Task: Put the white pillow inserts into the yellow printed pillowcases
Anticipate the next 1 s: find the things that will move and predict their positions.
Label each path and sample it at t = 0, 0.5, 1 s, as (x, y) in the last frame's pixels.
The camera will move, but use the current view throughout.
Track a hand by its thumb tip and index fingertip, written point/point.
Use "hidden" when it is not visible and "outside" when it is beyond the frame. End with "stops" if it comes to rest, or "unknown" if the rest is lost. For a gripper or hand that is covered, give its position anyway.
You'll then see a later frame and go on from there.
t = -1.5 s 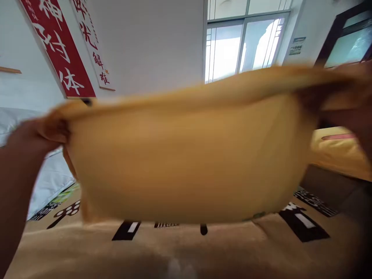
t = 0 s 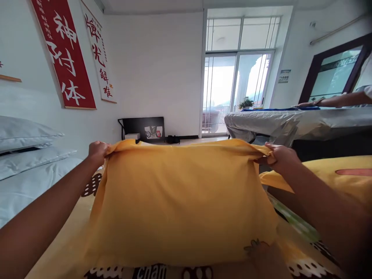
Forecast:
yellow rabbit-print pillowcase: (183, 203) (182, 213) (181, 232)

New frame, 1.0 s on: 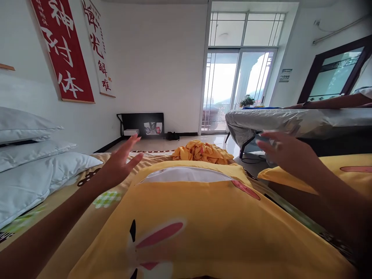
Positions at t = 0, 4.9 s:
white pillow insert: (186, 176) (175, 156)
right hand: (260, 144)/(262, 138) (235, 62)/(235, 70)

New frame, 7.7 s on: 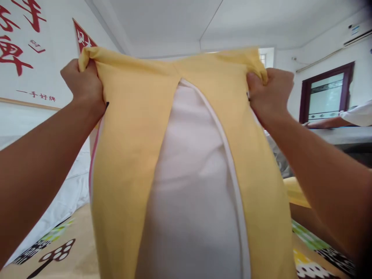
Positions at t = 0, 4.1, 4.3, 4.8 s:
yellow rabbit-print pillowcase: (186, 167) (178, 244) stops
white pillow insert: (192, 190) (173, 207) stops
left hand: (98, 66)/(98, 76) (130, 202)/(130, 190) (169, 168)/(167, 166) (181, 201)/(179, 200)
right hand: (240, 84)/(239, 97) (246, 213)/(246, 209) (206, 171)/(208, 168) (197, 203)/(196, 202)

